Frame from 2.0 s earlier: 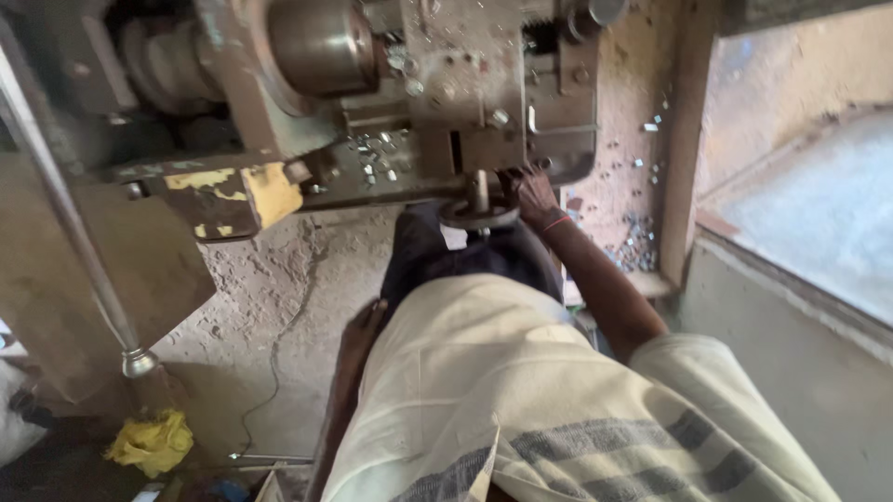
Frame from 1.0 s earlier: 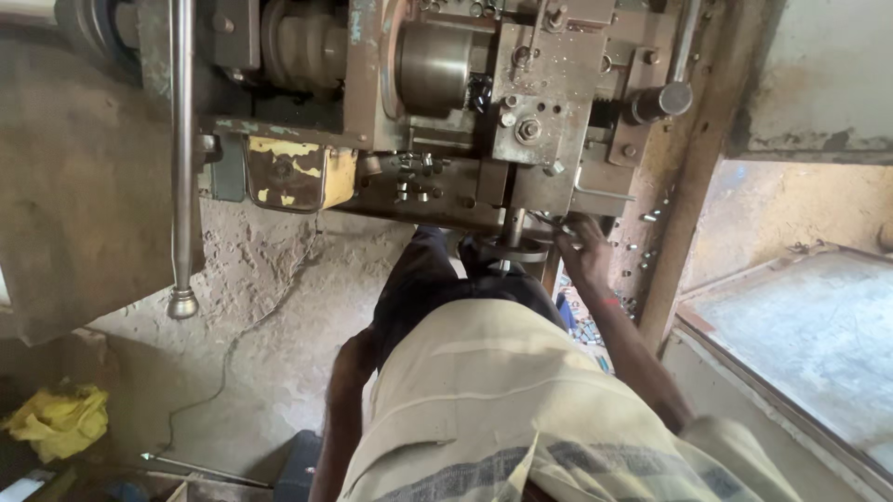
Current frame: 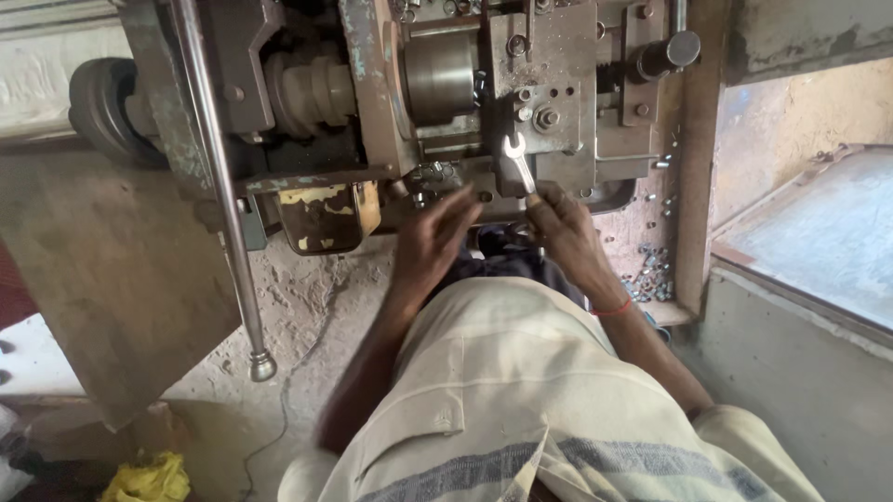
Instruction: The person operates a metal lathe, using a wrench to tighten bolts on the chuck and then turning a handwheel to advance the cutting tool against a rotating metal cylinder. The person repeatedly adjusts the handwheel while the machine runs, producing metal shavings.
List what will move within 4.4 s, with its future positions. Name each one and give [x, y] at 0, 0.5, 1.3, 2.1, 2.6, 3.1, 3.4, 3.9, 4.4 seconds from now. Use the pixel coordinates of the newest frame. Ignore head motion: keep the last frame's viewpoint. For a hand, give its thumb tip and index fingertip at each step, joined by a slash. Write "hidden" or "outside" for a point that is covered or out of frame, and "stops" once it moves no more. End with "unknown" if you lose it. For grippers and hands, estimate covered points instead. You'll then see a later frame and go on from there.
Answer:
silver double open-ended wrench: [527, 181] [485, 140] [492, 138] [509, 191] [610, 135] [565, 49] [575, 60] stops
L-shaped steel hex key: [624, 158] [624, 158] [624, 158] [624, 158] [624, 158] [624, 158] [610, 167] [589, 182] [615, 195]
left hand: [472, 216]/[471, 196] [485, 134]/[483, 119] [493, 121]/[491, 118] [497, 117]/[496, 120] [490, 105]/[485, 112] [517, 114]/[499, 118] [523, 114]/[503, 121] [534, 115]/[504, 143] [505, 184]/[499, 176]
right hand: [533, 197]/[524, 208] [457, 215]/[450, 196] [472, 178]/[441, 166] [519, 168]/[503, 215] [618, 154]/[602, 161] [572, 69]/[571, 65] [613, 101]/[610, 97] [601, 173]/[605, 162] [619, 179]/[616, 166]

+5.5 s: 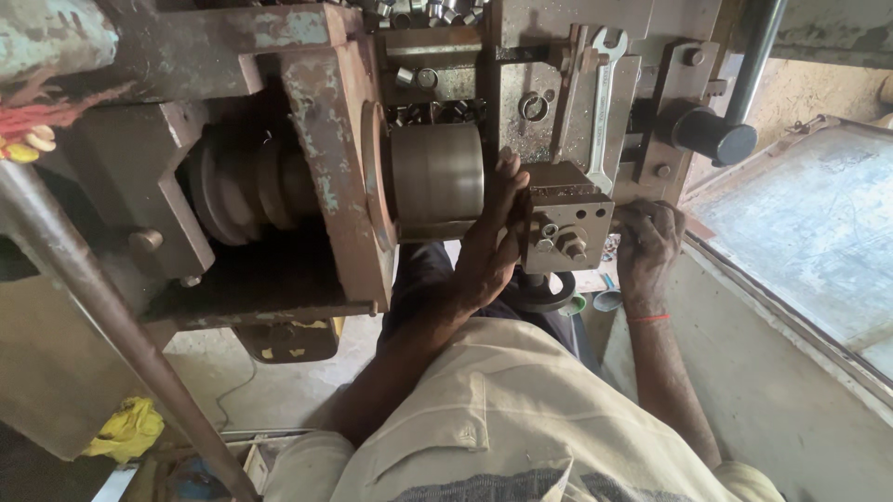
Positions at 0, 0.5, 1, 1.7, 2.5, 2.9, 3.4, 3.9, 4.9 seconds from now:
L-shaped steel hex key: hidden hidden [690, 219] [576, 250] [557, 294] [587, 318] [587, 288] [584, 291] [573, 280]
right hand: [621, 228]/[617, 214] [620, 222]/[617, 213] [689, 234]/[694, 227] [570, 247]/[581, 228] [577, 298]/[583, 276] [663, 446]/[613, 364] [675, 334]/[638, 292] [681, 273]/[653, 243] [624, 217]/[608, 221]

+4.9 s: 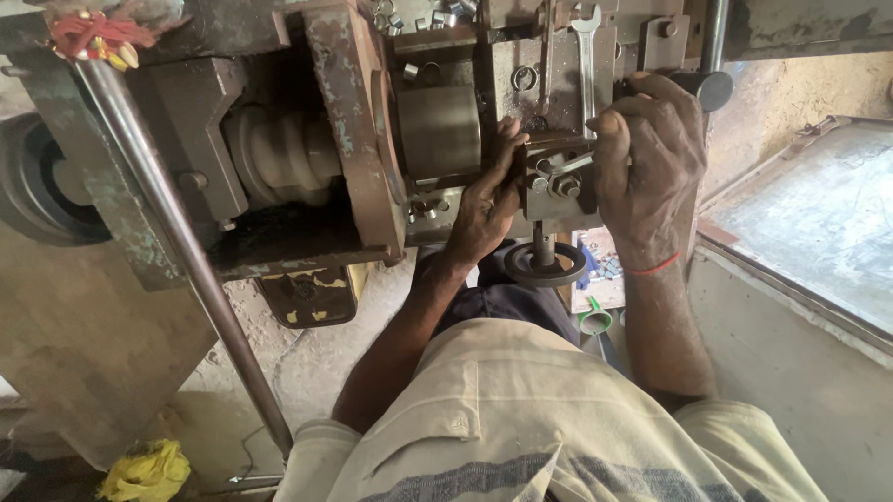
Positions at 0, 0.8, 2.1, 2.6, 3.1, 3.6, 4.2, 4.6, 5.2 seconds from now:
L-shaped steel hex key: [575, 165] [581, 158] [578, 156] [577, 181] [574, 171] [575, 161] [576, 199] [577, 198] [569, 191]
left hand: [521, 181]/[522, 133] [522, 178]/[520, 134] [519, 184]/[516, 142] [521, 184]/[516, 141] [520, 186]/[516, 143] [518, 186]/[517, 144] [525, 185]/[519, 141] [522, 187]/[510, 138] [520, 188]/[505, 143]
right hand: [615, 112]/[603, 131] [616, 132]/[604, 134] [599, 142]/[599, 132] [586, 182]/[611, 166] [583, 169]/[603, 154] [576, 160]/[598, 134] [578, 212]/[612, 192] [574, 206]/[612, 190] [563, 199]/[602, 185]

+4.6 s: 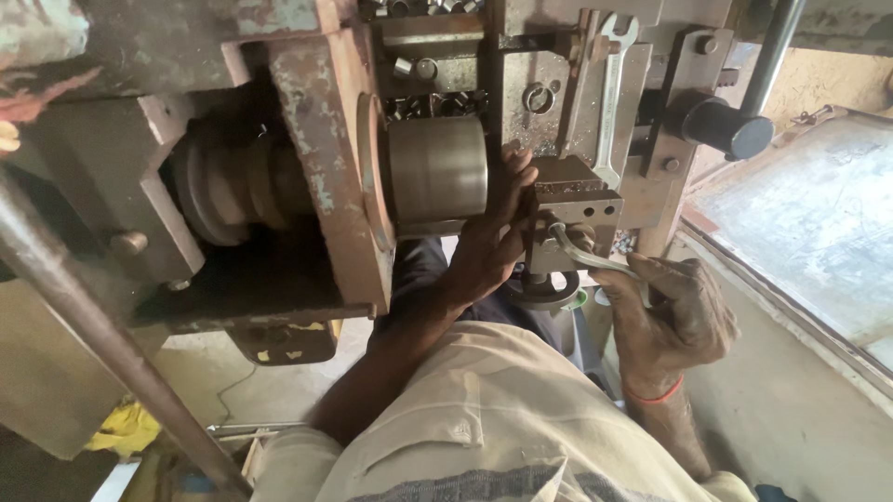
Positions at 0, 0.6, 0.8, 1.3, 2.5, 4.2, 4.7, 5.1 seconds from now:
left hand: [531, 222]/[521, 163] [528, 222]/[514, 163] [529, 222]/[520, 170] [529, 226]/[524, 169] [544, 210]/[529, 146] [404, 293]/[402, 273] [340, 315]/[340, 296] [391, 262]/[397, 238]
right hand: [593, 273]/[640, 258] [581, 268]/[630, 256] [581, 264]/[627, 259] [566, 263]/[603, 250] [588, 239]/[617, 246] outside unknown

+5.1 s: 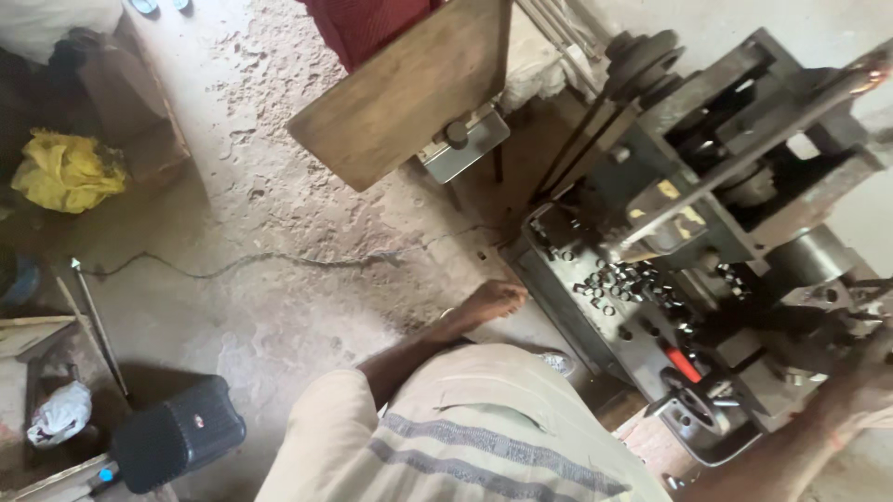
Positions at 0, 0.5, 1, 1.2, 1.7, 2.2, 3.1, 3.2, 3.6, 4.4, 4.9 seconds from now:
silver double open-ended wrench: [813, 344] [813, 344] [813, 344] [813, 344] [820, 360] [795, 356] [794, 419] [791, 418] [773, 398] [748, 374] [731, 351]
L-shaped steel hex key: hidden hidden hidden [760, 403] hidden hidden [780, 424] stops
left hand: [530, 294]/[533, 290] [566, 309]/[551, 317] [693, 333]/[692, 324] [744, 360]/[741, 344] [773, 360]/[777, 353] [755, 342]/[758, 334] [743, 333]/[762, 323] [747, 331]/[763, 325] [706, 336]/[721, 320] [676, 361]/[696, 340] [641, 341]/[675, 350]

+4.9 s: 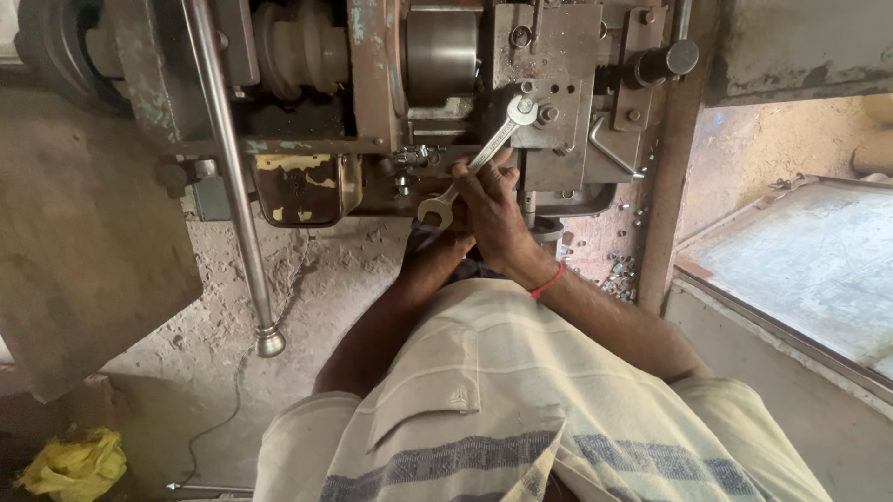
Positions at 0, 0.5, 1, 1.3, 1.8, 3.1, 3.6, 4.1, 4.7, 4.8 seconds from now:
silver double open-ended wrench: [481, 159] [542, 171] [543, 167] [545, 172] [511, 177] [645, 165] [630, 155] [655, 216] hidden hidden
left hand: [466, 194]/[505, 165] [515, 165]/[514, 147] [516, 166]/[520, 144] [518, 168]/[521, 147] [525, 164]/[522, 160] [491, 194]/[493, 163] [384, 267]/[382, 248] [297, 282]/[259, 269] [318, 273]/[305, 261] [313, 280]/[302, 269]
right hand: [462, 172]/[453, 173] [542, 181]/[531, 202] [545, 178]/[532, 193] [540, 177]/[533, 198] [489, 200]/[491, 213] [601, 177]/[583, 173] [615, 166]/[628, 160] [654, 205]/[662, 194] [606, 184]/[584, 185] [631, 182]/[609, 184]

